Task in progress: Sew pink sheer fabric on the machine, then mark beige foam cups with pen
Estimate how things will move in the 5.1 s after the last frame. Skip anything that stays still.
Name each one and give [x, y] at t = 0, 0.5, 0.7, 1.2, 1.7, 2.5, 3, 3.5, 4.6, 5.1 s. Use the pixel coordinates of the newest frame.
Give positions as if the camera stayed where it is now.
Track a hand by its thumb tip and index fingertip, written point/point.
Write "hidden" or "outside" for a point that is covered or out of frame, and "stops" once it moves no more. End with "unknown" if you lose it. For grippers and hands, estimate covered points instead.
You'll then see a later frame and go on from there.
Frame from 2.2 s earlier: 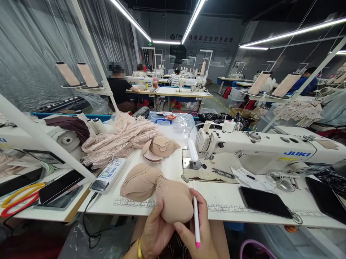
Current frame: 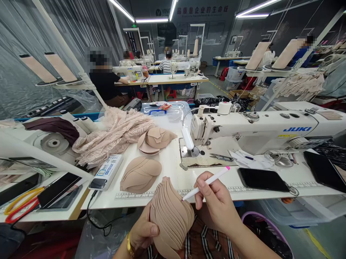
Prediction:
white pen with pink end: [205, 183] [199, 185] [201, 186] [206, 184] [206, 190] [201, 195] [202, 195] [200, 198] [202, 200] [198, 204]
stack of beige foam cups: [171, 216] [171, 216] [171, 216] [171, 215] [173, 214] [173, 212] [175, 212] [175, 213] [175, 206] [173, 202]
left hand: [158, 230]/[173, 188] [159, 229]/[173, 188] [159, 230]/[172, 186] [159, 230]/[170, 187] [161, 229]/[172, 188] [164, 225]/[178, 188] [165, 225]/[174, 184] [165, 224]/[173, 182] [165, 215]/[170, 181] [162, 207]/[171, 181]
right hand: [198, 179]/[196, 191] [195, 178]/[194, 190] [195, 181]/[194, 193] [199, 178]/[198, 191] [199, 185]/[197, 199] [193, 191]/[193, 205] [193, 192]/[192, 206] [189, 196]/[189, 209] [192, 198]/[190, 211] [189, 202]/[187, 213]

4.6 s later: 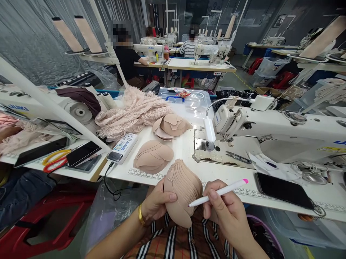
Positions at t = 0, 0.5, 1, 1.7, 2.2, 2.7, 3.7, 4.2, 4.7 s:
white pen with pink end: [218, 193] [213, 196] [208, 194] hidden hidden [197, 173] [170, 162] [180, 177] [190, 186]
stack of beige foam cups: [182, 191] [181, 187] [181, 187] [173, 96] [168, 99] [164, 101] stops
stack of beige foam cups: [153, 157] [153, 157] [153, 157] [153, 157] [153, 157] [154, 158] [154, 164] [169, 176] [179, 213]
left hand: [176, 198]/[181, 167] [175, 190]/[183, 168] [177, 190]/[184, 170] [178, 79]/[176, 80] unknown
right hand: [209, 189]/[203, 200] [204, 192]/[199, 201] [201, 189]/[196, 201] unknown

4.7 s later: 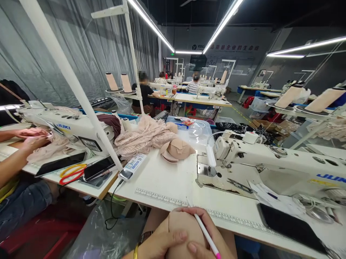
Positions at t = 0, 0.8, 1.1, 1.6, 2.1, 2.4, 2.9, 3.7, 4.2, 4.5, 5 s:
white pen with pink end: [197, 206] [215, 227] [220, 217] [225, 227] [228, 223] [233, 219] [226, 235] [230, 223] [230, 223] [227, 221] [229, 216]
stack of beige foam cups: [185, 237] [190, 254] [193, 250] [193, 250] [195, 251] [192, 249] [194, 252] [198, 242] [194, 232] [196, 232] [200, 241]
left hand: [181, 234]/[190, 207] [189, 238]/[196, 214] [187, 219]/[197, 212] [188, 223]/[197, 213] [192, 228]/[201, 214] [187, 217]/[196, 211] [185, 214]/[195, 210] [182, 199]/[207, 210] [180, 196]/[195, 195] [183, 198]/[204, 205] [190, 205]/[206, 214]

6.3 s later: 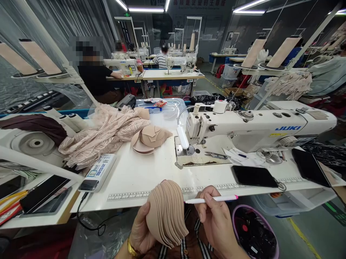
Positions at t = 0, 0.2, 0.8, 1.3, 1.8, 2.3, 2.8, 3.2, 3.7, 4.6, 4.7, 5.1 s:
white pen with pink end: [211, 199] [210, 199] [209, 199] [210, 200] [210, 201] [206, 204] [207, 203] [204, 203] [203, 208] stops
left hand: [152, 202]/[161, 190] [152, 203]/[161, 193] [153, 201]/[163, 185] [153, 203]/[165, 188] [154, 201]/[167, 184] [154, 203]/[166, 188] [155, 202]/[167, 186] [156, 201]/[170, 187] [156, 201]/[169, 185] stops
right hand: [206, 191]/[206, 205] [205, 192]/[203, 205] [203, 191]/[203, 205] [204, 192]/[202, 205] [203, 194]/[200, 205] [201, 197]/[197, 208] [199, 198]/[195, 208] [196, 197]/[193, 207] [196, 201]/[192, 210] [196, 204]/[190, 213] stops

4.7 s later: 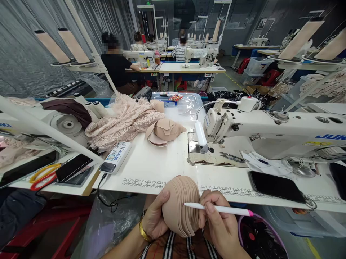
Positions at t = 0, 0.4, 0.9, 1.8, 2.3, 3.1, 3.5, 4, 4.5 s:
white pen with pink end: [218, 209] [217, 209] [217, 209] [219, 196] [219, 180] [210, 203] [215, 201] [233, 193] [227, 190]
stack of beige foam cups: [181, 206] [181, 206] [181, 206] [182, 205] [188, 187] [178, 194] [180, 198] stops
left hand: [170, 190]/[179, 177] [169, 190]/[179, 177] [170, 190]/[188, 185] [174, 199]/[178, 171] [172, 198]/[169, 158] [165, 189]/[180, 176] [162, 191]/[178, 187] [162, 193]/[171, 189] [163, 194]/[175, 189]
right hand: [209, 201]/[202, 209] [208, 202]/[201, 209] [208, 202]/[201, 210] [207, 194]/[199, 182] [195, 190]/[200, 171] [194, 204]/[199, 179] [202, 197]/[201, 177] [224, 182]/[216, 186] [224, 180]/[218, 193]

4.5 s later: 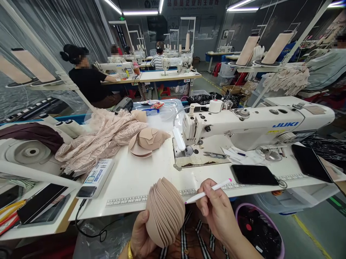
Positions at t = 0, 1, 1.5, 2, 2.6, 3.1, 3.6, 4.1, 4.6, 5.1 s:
white pen with pink end: [209, 191] [207, 196] [206, 196] [207, 196] [208, 197] [203, 199] [205, 201] [200, 202] [202, 206] [203, 206]
left hand: [148, 211]/[160, 203] [148, 213]/[158, 204] [149, 213]/[159, 203] [149, 212]/[159, 205] [151, 212]/[167, 190] [151, 210]/[165, 185] [152, 211]/[166, 186] [154, 210]/[167, 186] [153, 210]/[166, 188] [153, 209]/[165, 190]
right hand: [205, 182]/[202, 196] [201, 189]/[197, 202] [200, 189]/[196, 201] [201, 189]/[198, 203] [201, 190]/[196, 203] [197, 193]/[193, 207] [197, 195]/[193, 209] [193, 197]/[189, 210] [195, 200]/[190, 213] [195, 201]/[191, 214]

